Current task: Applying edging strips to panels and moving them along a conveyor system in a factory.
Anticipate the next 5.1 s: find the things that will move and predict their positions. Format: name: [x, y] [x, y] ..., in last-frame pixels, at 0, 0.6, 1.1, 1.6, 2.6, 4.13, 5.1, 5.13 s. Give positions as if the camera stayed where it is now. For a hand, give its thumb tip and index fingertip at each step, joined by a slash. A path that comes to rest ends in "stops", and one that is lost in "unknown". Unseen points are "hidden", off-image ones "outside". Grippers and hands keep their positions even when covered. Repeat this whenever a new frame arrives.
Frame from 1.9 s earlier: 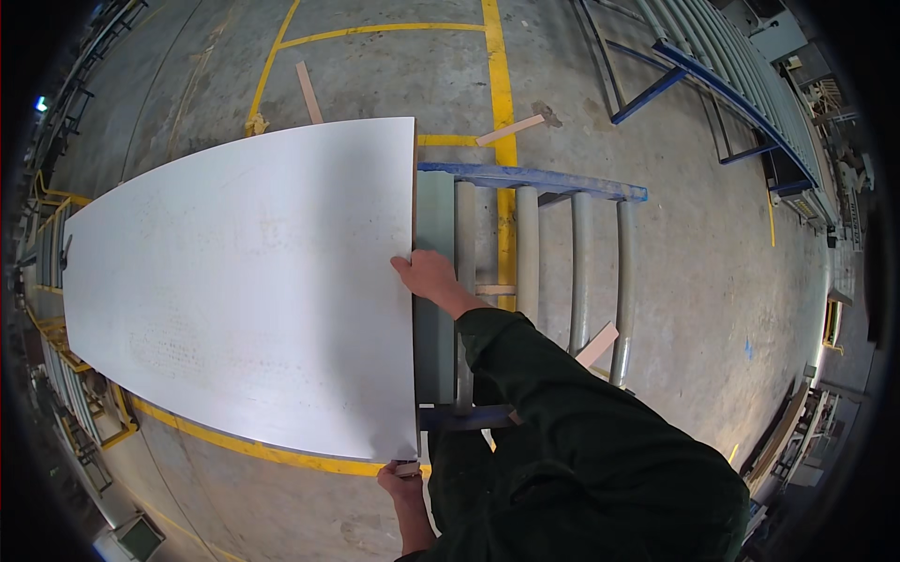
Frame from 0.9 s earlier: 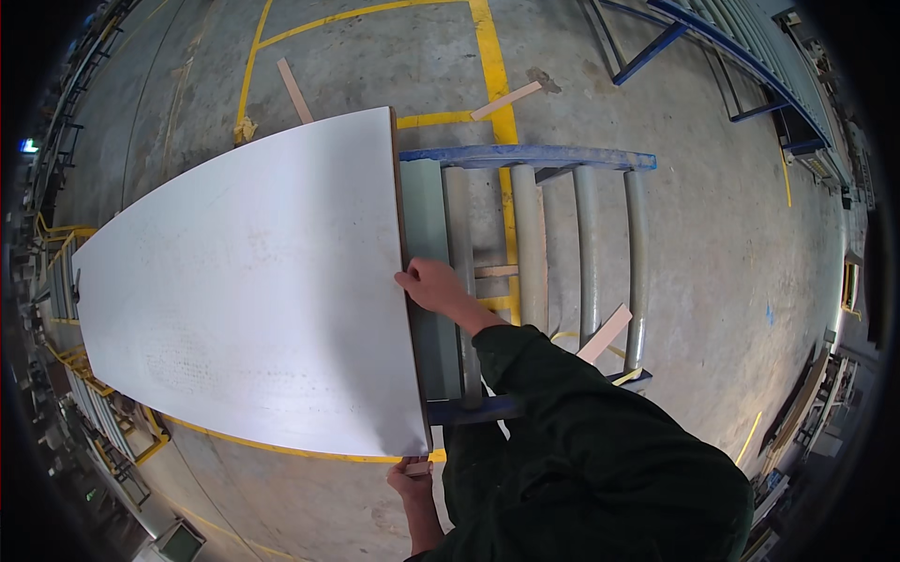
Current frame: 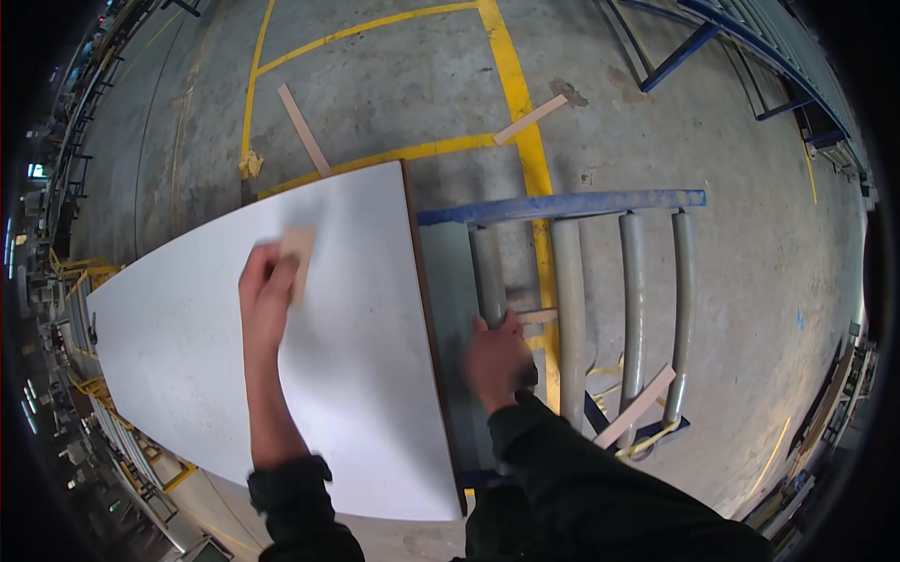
small wooden block: [297, 261] [364, 163] [370, 163] [332, 360] [443, 514] [451, 504] [443, 496] [443, 493]
left hand: [289, 260]/[296, 255] [354, 169]/[360, 163] [364, 166]/[369, 169] [338, 369]/[327, 352] [449, 516]/[444, 514] [462, 506]/[455, 500] [426, 495]/[433, 485] [427, 492]/[431, 483]
right hand: [477, 324]/[511, 311] [472, 329]/[505, 315] [476, 327]/[508, 314] [491, 314]/[519, 303] [428, 383]/[445, 357] [423, 404]/[446, 378] [662, 461]/[671, 442] [670, 463]/[678, 446]

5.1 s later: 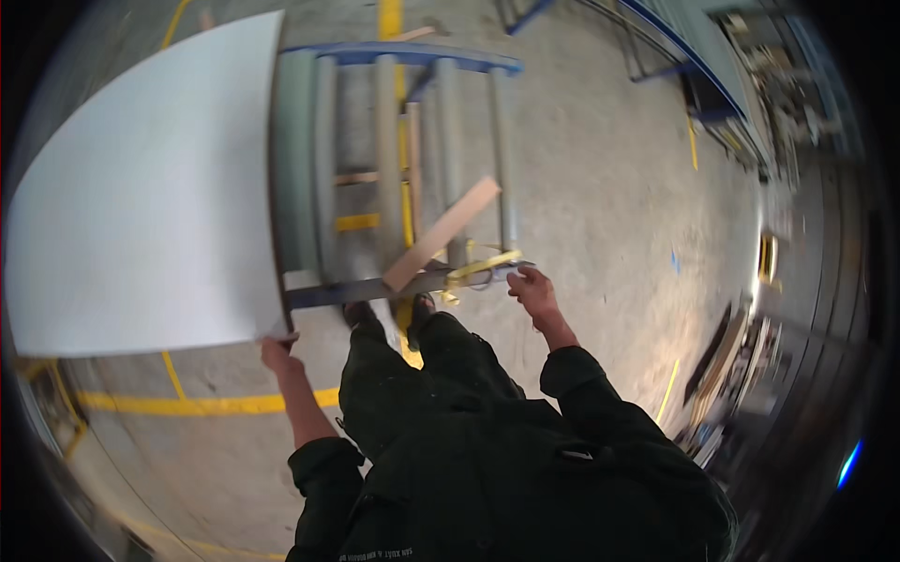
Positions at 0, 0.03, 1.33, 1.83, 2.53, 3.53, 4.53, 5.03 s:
small wooden block: [283, 339] [283, 336] [510, 194] outside outside [273, 18] [278, 16] [283, 21]
left hand: [265, 331]/[273, 326] [265, 328]/[272, 324] [492, 179]/[488, 180] outside [392, 9]/[390, 18] [401, 20]/[409, 28] [296, 21]/[283, 41] [242, 45]/[223, 70]
right hand: [509, 275]/[519, 268] [522, 285]/[530, 279] [624, 127]/[618, 130] outside outside [281, 14]/[287, 14] [283, 14]/[292, 15] [290, 17]/[294, 21]

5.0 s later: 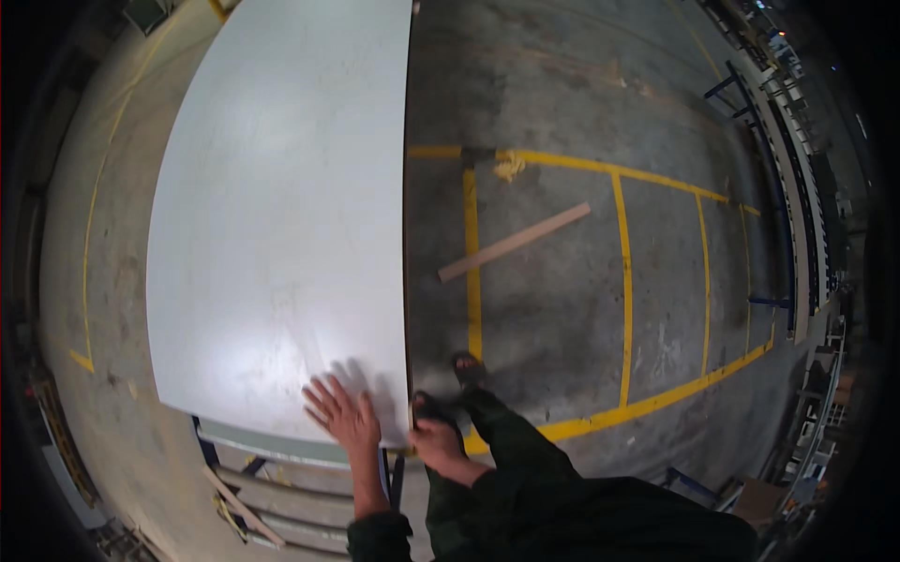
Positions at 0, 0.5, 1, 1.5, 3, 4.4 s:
small wooden block: [412, 419] [425, 412] [443, 404] hidden [160, 438] [152, 405]
left hand: [361, 394]/[329, 377] [267, 387]/[229, 389] [207, 381]/[182, 397] [175, 383]/[160, 397] [165, 442]/[163, 439] [158, 415]/[161, 419]
right hand: [407, 433]/[408, 432] [407, 421]/[419, 422] [426, 418]/[433, 404] [445, 421]/[449, 395] [239, 430]/[210, 402] [224, 438]/[203, 405]

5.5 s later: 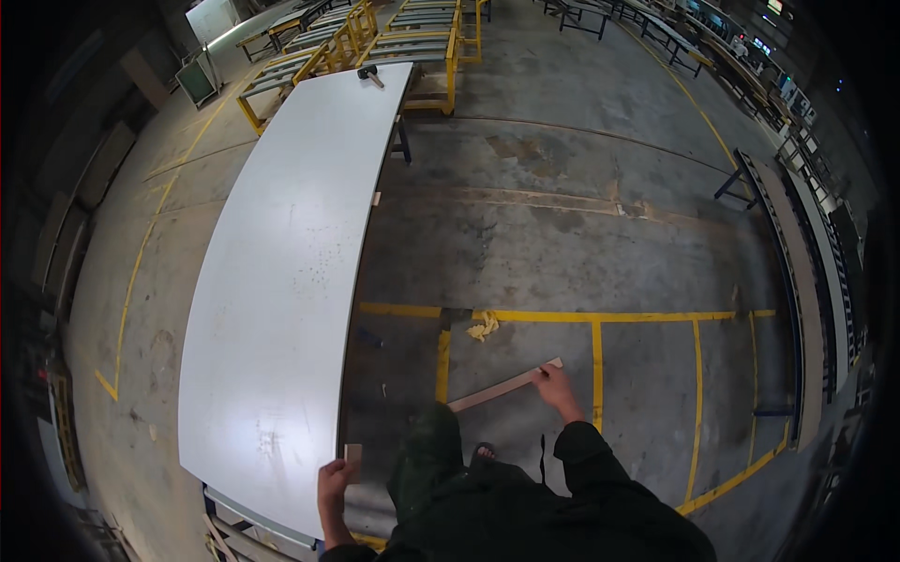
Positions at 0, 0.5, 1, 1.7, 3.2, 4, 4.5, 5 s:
small wooden block: [352, 459] [442, 226] [491, 107] [437, 62] [417, 75] [423, 80] [369, 53] [302, 76]
left hand: [352, 464]/[355, 466] [441, 232]/[441, 240] [490, 109]/[487, 113] [433, 62]/[430, 65] [422, 87]/[425, 93] [426, 88]/[428, 94] [349, 72]/[346, 77] [343, 83]/[332, 87]
right hand: [528, 379]/[535, 374] [576, 271]/[574, 279] [507, 109]/[505, 117] [439, 55]/[438, 60] [415, 74]/[416, 77] [422, 76]/[423, 80] [371, 52]/[367, 53] [306, 73]/[303, 75]

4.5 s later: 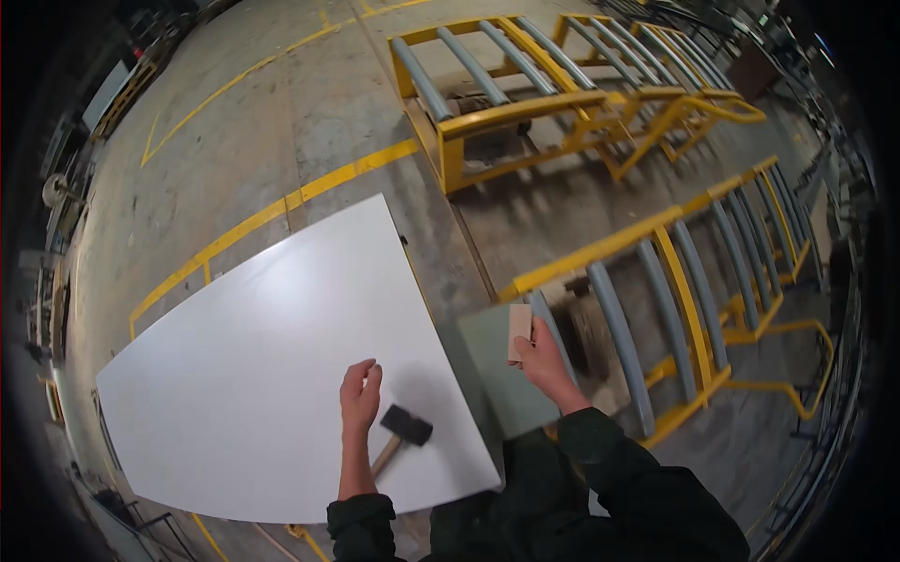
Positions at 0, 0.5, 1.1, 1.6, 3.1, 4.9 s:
small wooden block: [519, 333] [388, 172] [363, 203] [362, 207] [520, 410] hidden
black rubber mallet with wooden handle: [398, 436] [398, 436] [398, 436] [398, 436] [409, 431] outside
left hand: [377, 371]/[370, 365] [400, 319]/[370, 307] unknown
right hand: [521, 338]/[521, 321] [399, 176]/[396, 170] [379, 200]/[379, 201] [374, 205]/[382, 205] [513, 422]/[526, 400] [509, 463]/[522, 470]

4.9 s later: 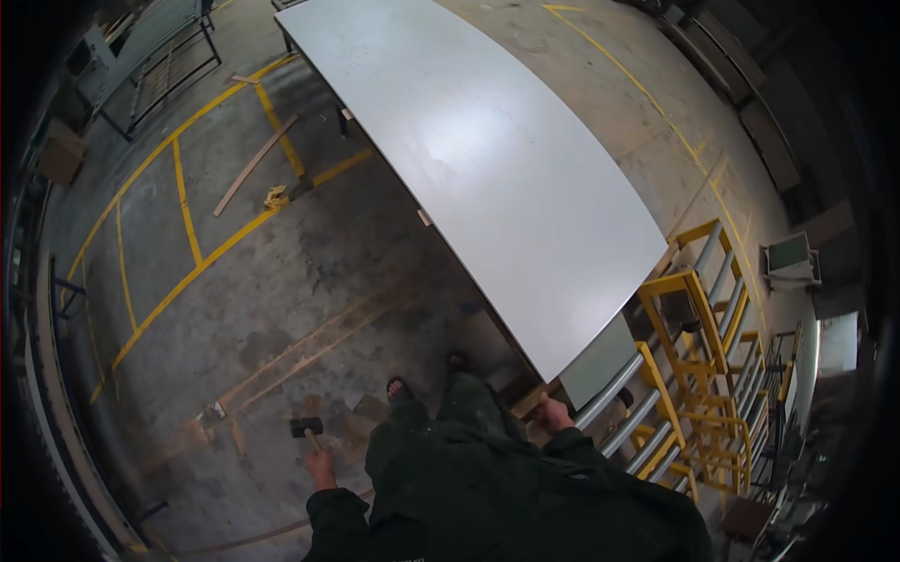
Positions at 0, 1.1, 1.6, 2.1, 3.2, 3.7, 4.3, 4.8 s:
left hand: [322, 439]/[323, 450] [332, 135]/[338, 142] [333, 108]/[337, 118] [353, 170]/[355, 180] [221, 253]/[225, 257] [284, 81]/[284, 86] outside [416, 6]/outside
right hand: [543, 390]/[541, 403] [499, 314]/[492, 313] [532, 328]/[516, 336] [572, 367]/[564, 378] [406, 151]/[430, 146] [370, 69]/[390, 68] [364, 15]/[379, 15] [363, 20]/[378, 19]

